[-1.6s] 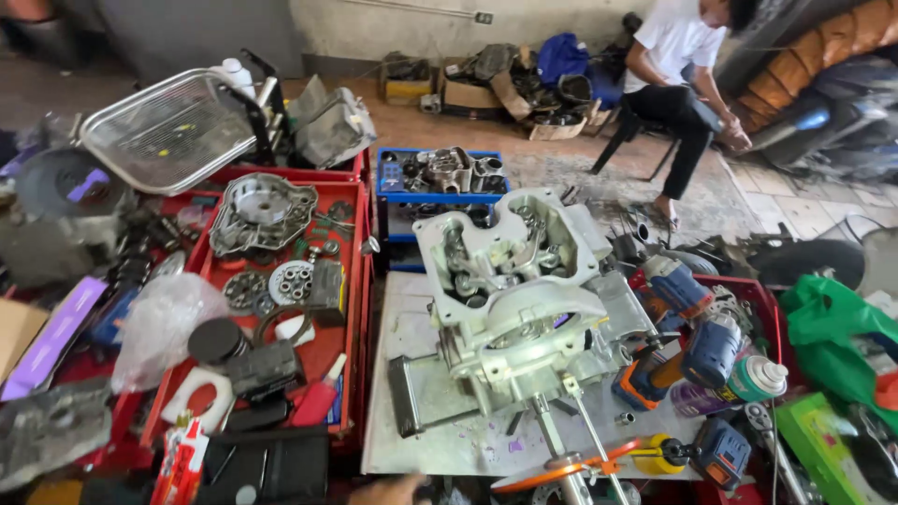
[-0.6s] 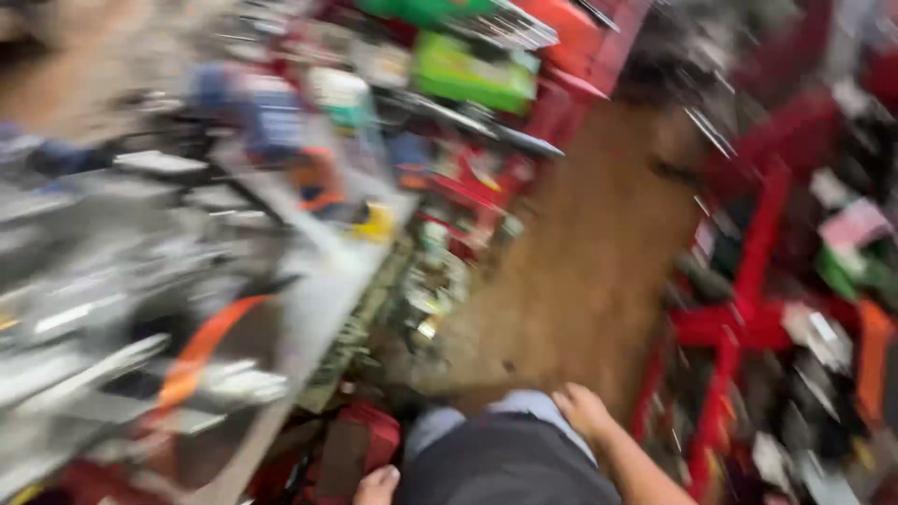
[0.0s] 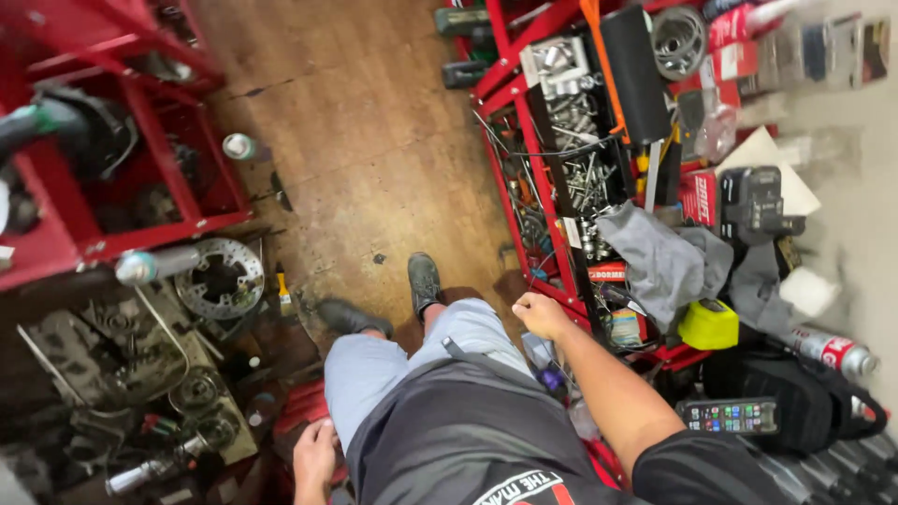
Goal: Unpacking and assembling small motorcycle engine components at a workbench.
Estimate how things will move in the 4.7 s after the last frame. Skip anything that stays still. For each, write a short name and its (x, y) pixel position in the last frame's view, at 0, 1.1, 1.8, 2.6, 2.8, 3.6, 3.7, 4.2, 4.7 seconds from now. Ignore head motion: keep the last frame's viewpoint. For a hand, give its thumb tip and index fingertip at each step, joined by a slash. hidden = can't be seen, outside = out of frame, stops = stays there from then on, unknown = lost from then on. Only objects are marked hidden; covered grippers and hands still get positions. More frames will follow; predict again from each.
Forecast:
left hand: (329, 422)/(332, 419) (394, 217)/(395, 213) (411, 229)/(411, 202) (430, 247)/(433, 218) (429, 244)/(433, 215) (425, 228)/(429, 201) (424, 228)/(427, 202) (421, 220)/(424, 197) (421, 215)/(421, 193)
right hand: (514, 309)/(514, 308) (464, 233)/(469, 229) (438, 179)/(439, 173) (462, 181)/(461, 177) (462, 181)/(462, 177) (526, 199)/(526, 199) (571, 195)/(574, 192) (592, 205)/(592, 214) (596, 206)/(603, 208)

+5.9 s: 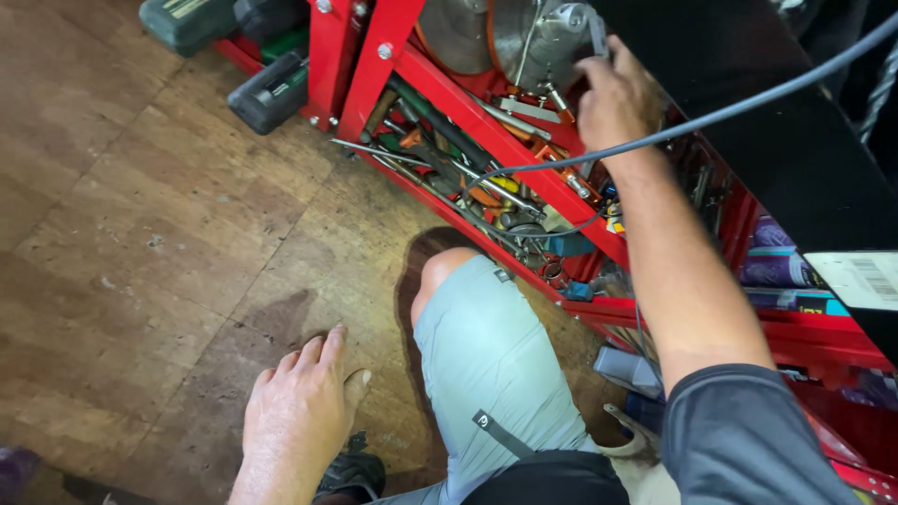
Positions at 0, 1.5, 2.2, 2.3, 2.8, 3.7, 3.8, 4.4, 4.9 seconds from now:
orange bar tool with wing screws: hidden (443, 314) (280, 501) outside hidden hidden hidden hidden hidden
left hand: (366, 380)/(337, 329) (454, 357)/(417, 289) outside/(333, 481) outside outside unknown
right hand: (590, 96)/(577, 67) (485, 271)/(438, 292) outside/(562, 477) outside outside outside outside (874, 120)/(897, 100) outside

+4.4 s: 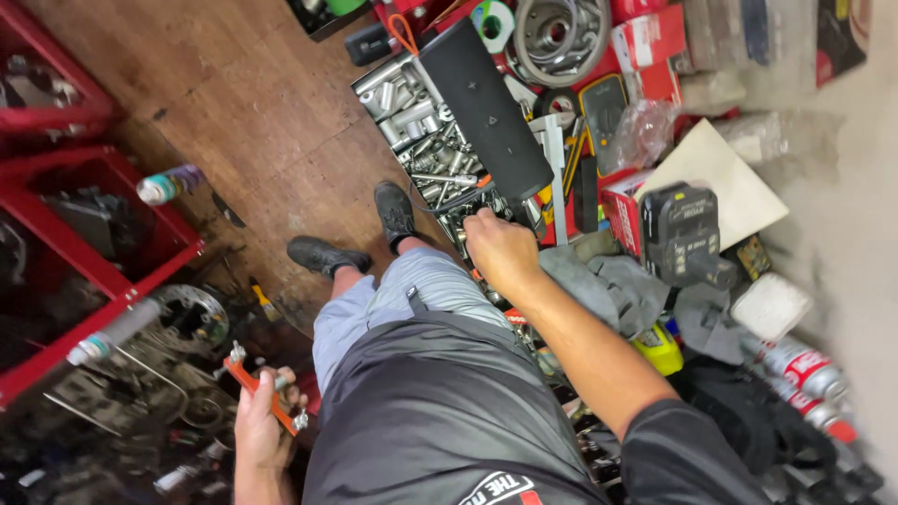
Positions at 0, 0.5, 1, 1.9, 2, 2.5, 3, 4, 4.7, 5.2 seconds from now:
orange bar tool with wing screws: (262, 397) (295, 371) (336, 340) (348, 344) (342, 348) (332, 358) (347, 349) (347, 370) (368, 371) (374, 340)
long steel bolt: hidden (506, 208) (492, 263) (338, 370) (344, 359) (330, 365) (347, 361) (383, 353) (353, 374) (328, 391)
small brass bushing: hidden hidden hidden hidden hidden hidden hidden hidden (380, 371) (376, 351)
left hand: (266, 372)/(273, 375) (314, 358)/(307, 352) (366, 353)/(351, 305) (364, 358)/(355, 314) (360, 356)/(354, 316) (348, 361)/(327, 354) (364, 353)/(347, 355) (346, 366)/(345, 371) (380, 380)/(360, 371) (319, 413)/(287, 412)
right hand: (478, 241)/(475, 239) (508, 223)/(520, 214) (506, 258)/(515, 229) (361, 398)/(342, 384) (388, 366)/(372, 348) (498, 231)/(490, 225) (473, 235)/(477, 233) (471, 233)/(477, 235) (381, 377)/(368, 358) (384, 357)/(378, 347)

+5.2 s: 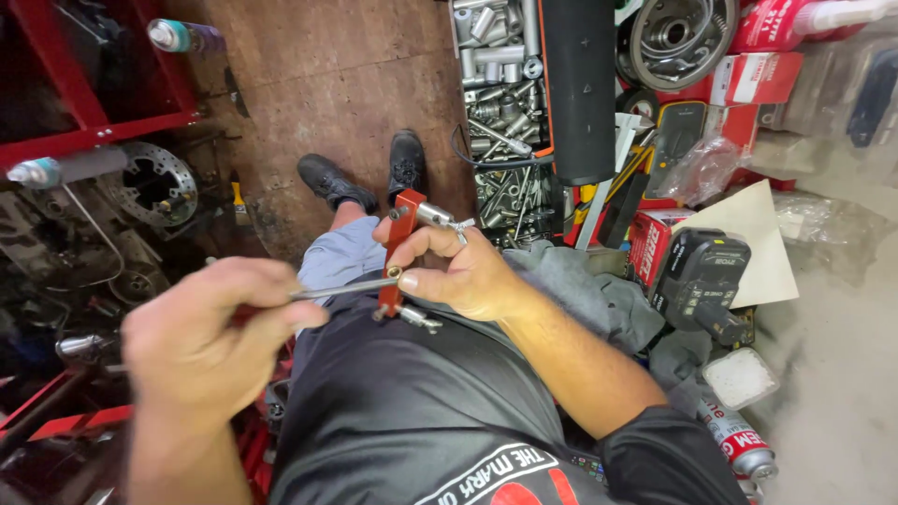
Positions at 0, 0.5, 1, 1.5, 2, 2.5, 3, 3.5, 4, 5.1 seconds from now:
orange bar tool with wing screws: (396, 260) (402, 256) (400, 240) (397, 216) (379, 225) (307, 260) (285, 276) (283, 281) (290, 286) (278, 294)
long steel bolt: (341, 289) (355, 281) (357, 251) (352, 240) (346, 250) (341, 258) (336, 265) (332, 273) (337, 281) (320, 281)
small brass bushing: (394, 272) (395, 278) (376, 251) (385, 225) (355, 250) hidden hidden hidden hidden hidden
left hand: (325, 307)/(291, 294) (339, 293)/(315, 292) (344, 256)/(321, 254) (337, 246)/(321, 258) (381, 249)/(347, 239) (287, 243)/(321, 233) (320, 259)/(303, 251) (311, 266)/(298, 261) (303, 266)/(310, 272) (277, 267)/(301, 265)
right hand: (401, 280)/(397, 268) (399, 285)/(394, 269) (416, 258)/(384, 215) (408, 250)/(389, 192) (371, 291)/(351, 221) (419, 294)/(394, 254) (538, 209)/(536, 199) (519, 230)/(530, 226) (519, 221)/(523, 227) (513, 212)/(517, 213)

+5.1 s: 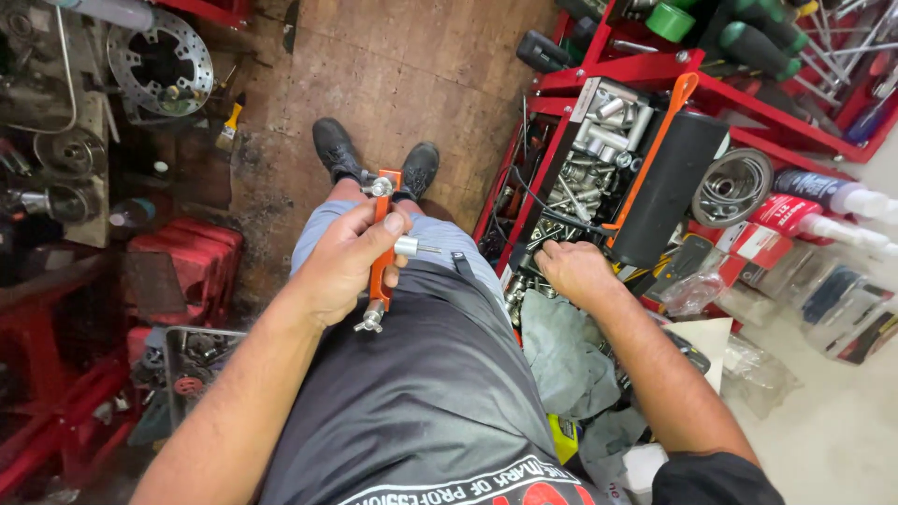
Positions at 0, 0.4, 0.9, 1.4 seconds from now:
orange bar tool with wing screws: (382, 244) (394, 234) (309, 238) (76, 332)
small metal nut: hidden (489, 248) (363, 237) hidden
left hand: (403, 220)/(409, 228) (413, 209)/(421, 214) (325, 212)/(342, 211) (55, 311)/(56, 294)
right hand: (544, 262)/(547, 264) (490, 256)/(498, 242) (354, 249)/(355, 222) (144, 320)/(132, 300)

